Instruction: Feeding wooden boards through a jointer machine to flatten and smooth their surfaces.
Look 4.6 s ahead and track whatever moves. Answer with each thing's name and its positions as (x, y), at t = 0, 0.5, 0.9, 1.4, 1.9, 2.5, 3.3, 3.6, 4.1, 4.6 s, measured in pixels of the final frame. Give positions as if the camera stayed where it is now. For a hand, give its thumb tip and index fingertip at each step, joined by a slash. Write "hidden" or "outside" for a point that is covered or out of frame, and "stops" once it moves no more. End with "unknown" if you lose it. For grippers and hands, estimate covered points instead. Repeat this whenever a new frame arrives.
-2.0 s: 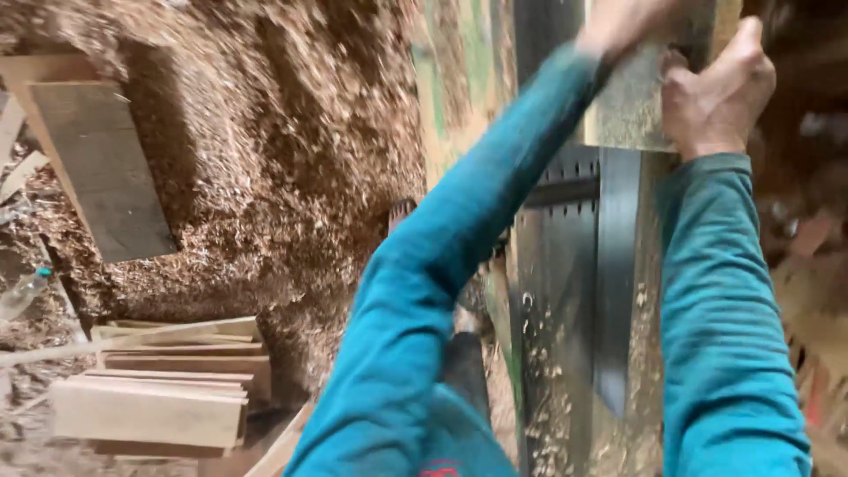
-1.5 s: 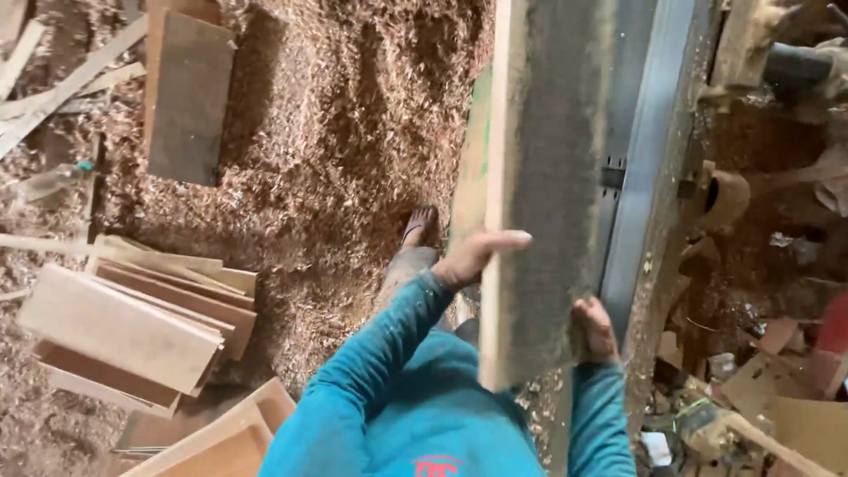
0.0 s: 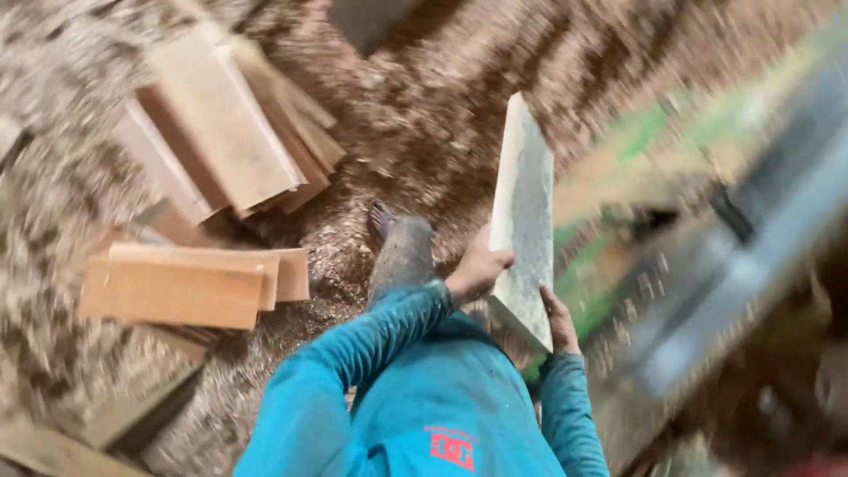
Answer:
pale board with one dark weathered face: (523, 219) (268, 106) (211, 119) stops
stained tan board with one grey face: (374, 16) (374, 16) (374, 16) (374, 16) (389, 14) (426, 28) (493, 140) (588, 278) (659, 374) (700, 322)
left hand: (512, 259)/(503, 232) (276, 170)/(240, 130) (367, 149)/(356, 153) (365, 77)/(348, 81) (339, 20)/(329, 30) (390, 47)/(391, 61) (448, 183)/(457, 180) (591, 327)/(582, 333) (709, 457)/(675, 383) (748, 389)/(721, 344)
right hand: (536, 283)/(523, 285) (464, 187)/(470, 191) (452, 182)/(466, 187) (428, 117)/(461, 127) (452, 99)/(479, 115) (441, 50)/(445, 65) (479, 267)/(525, 256) (525, 408)/(564, 408) (579, 470)/outside (631, 419)/(659, 429)

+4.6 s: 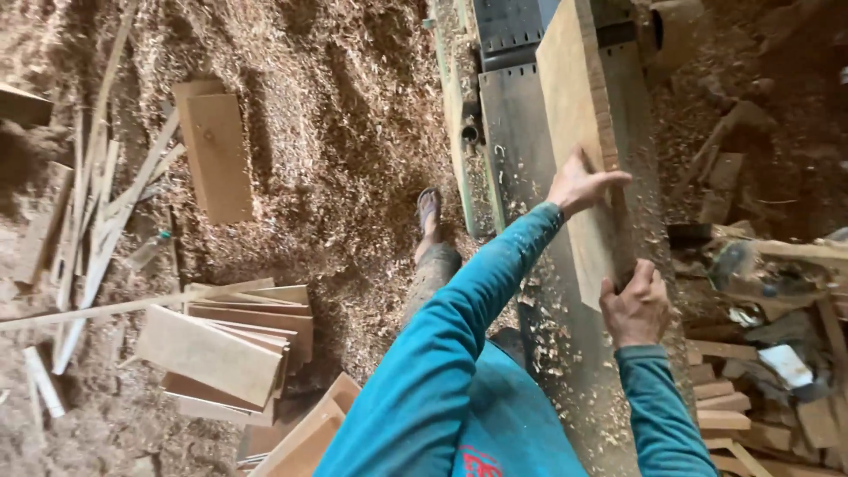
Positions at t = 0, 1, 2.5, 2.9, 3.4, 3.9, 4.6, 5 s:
stained tan board with one grey face: (586, 146) (580, 54) (321, 239) (193, 356) stops
orange-brown board with a knot and pencil mark: (220, 156) (220, 156) (220, 156) (220, 156) (220, 156) (220, 156) (216, 141) (271, 126)
right hand: (609, 283)/(638, 269) (583, 70)/(611, 41) (353, 242)/(360, 250) (234, 294)/(238, 275) (331, 227)/(363, 207) (278, 172)/(296, 155) (225, 154)/(238, 151) (268, 140)/(279, 130)

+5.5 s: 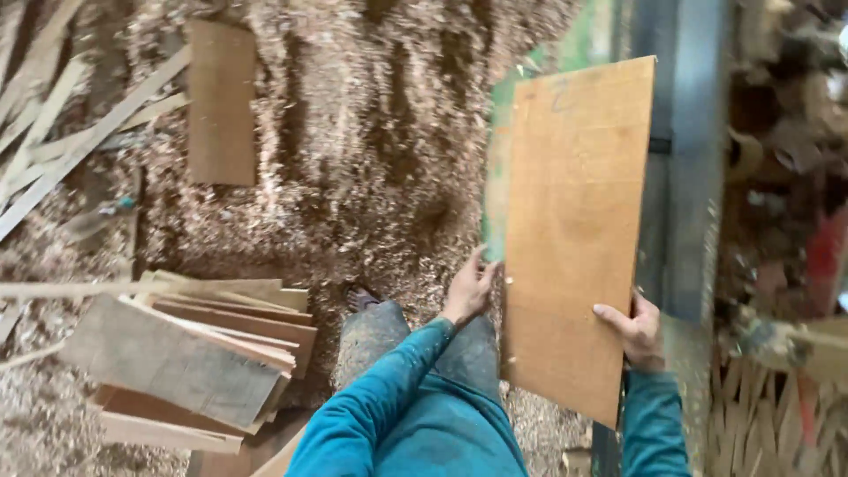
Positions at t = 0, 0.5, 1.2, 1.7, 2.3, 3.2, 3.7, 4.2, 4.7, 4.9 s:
orange-brown board with a knot and pencil mark: (576, 238) (717, 311) outside (708, 293) (713, 252) (714, 185) (729, 123) (724, 57) (587, 131) (517, 216)
left hand: (502, 260)/(486, 247) (784, 363)/(706, 303) outside/(823, 339) (777, 359)/(707, 301) (768, 292)/(698, 242) (759, 166)/(715, 146) unknown
right hand: (588, 304)/(598, 293) (702, 365)/(716, 360) outside (692, 370)/(710, 367) (707, 331)/(723, 337) (717, 216)/(743, 215) (731, 141)/(758, 139) (736, 41)/(759, 39) (651, 207)/(623, 215) (587, 257)/(571, 262)

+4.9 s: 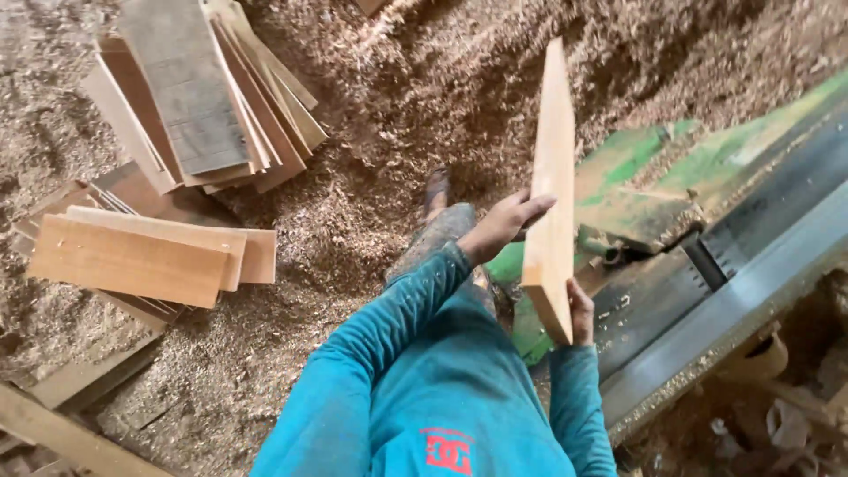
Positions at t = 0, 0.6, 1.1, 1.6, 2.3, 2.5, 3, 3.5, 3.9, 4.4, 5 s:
orange-brown board with a knot and pencil mark: (553, 192) (665, 314) (625, 381) (638, 360) (687, 294) (702, 274) (744, 258) (777, 251) outside (522, 145) (197, 63)
left hand: (554, 194)/(555, 188) (621, 359)/(613, 300) (645, 475)/(636, 389) (707, 460)/(676, 374) (762, 397)/(740, 320) (782, 368)/(759, 296) outside/(817, 244) outside (795, 178)/(791, 163) (528, 204)/(512, 179) (252, 137)/(201, 101)
right hand: (571, 282)/(554, 277) (586, 410)/(605, 415) (557, 470)/outside (593, 438)/(601, 456) (637, 380)/(657, 392) (661, 362)/(681, 373) (739, 321)/(759, 335) (792, 283)/(818, 296) (822, 247)/(847, 260) (537, 232)/(534, 225) (462, 190)/(471, 197)

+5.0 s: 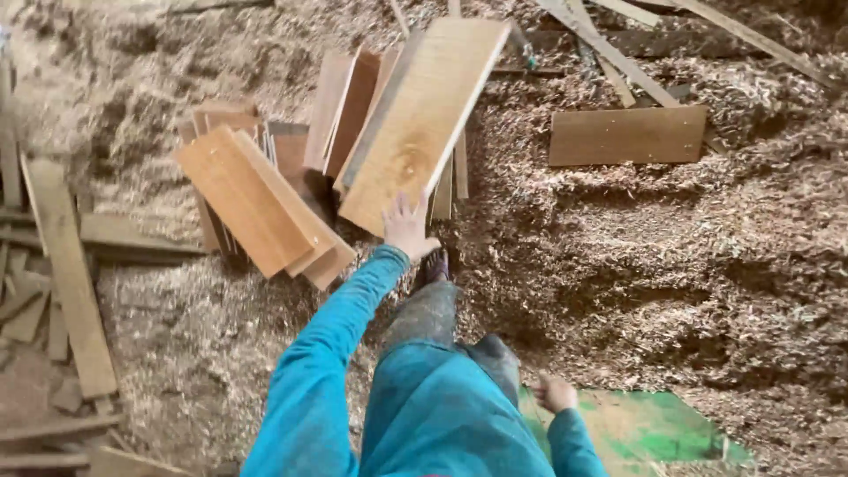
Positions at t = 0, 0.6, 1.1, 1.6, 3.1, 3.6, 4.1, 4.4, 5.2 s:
orange-brown board with a knot and pencil mark: (424, 126) (401, 99) stops
plain orange-brown board: (627, 135) (627, 135) (627, 135) (641, 149) outside outside outside outside outside
left hand: (441, 240)/(429, 192) (525, 274)/(510, 268) (568, 145)/(564, 122) (581, 147)/(587, 146) outside outside outside outside outside
right hand: (536, 364)/(537, 372) (548, 310)/(570, 319) (620, 280)/(628, 288) (639, 261)/(640, 269) outside outside outside outside outside

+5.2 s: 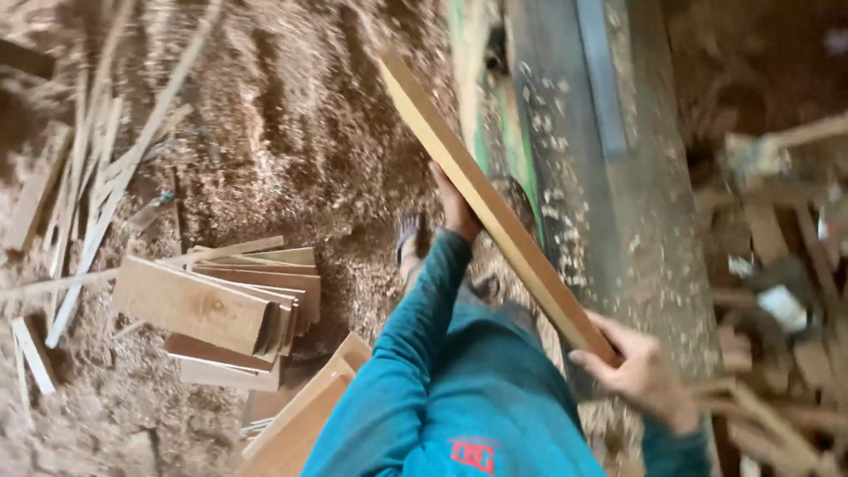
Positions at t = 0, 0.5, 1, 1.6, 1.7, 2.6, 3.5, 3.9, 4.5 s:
plain orange-brown board: (490, 205) (496, 261) (478, 249) (538, 186) (581, 166) (620, 56) outside outside (615, 24)
left hand: (431, 171)/(474, 172) (457, 213)/(484, 214) (460, 228)/(466, 225) (526, 154)/(517, 147) (567, 148)/(548, 133) (682, 78)/(616, 51) unknown
right hand: (584, 357)/(585, 314) (588, 290)/(546, 285) (545, 213)/(506, 218) (574, 288)/(589, 275) (596, 278)/(611, 262) (640, 162)/(667, 153) outside outside (641, 159)/(676, 152)

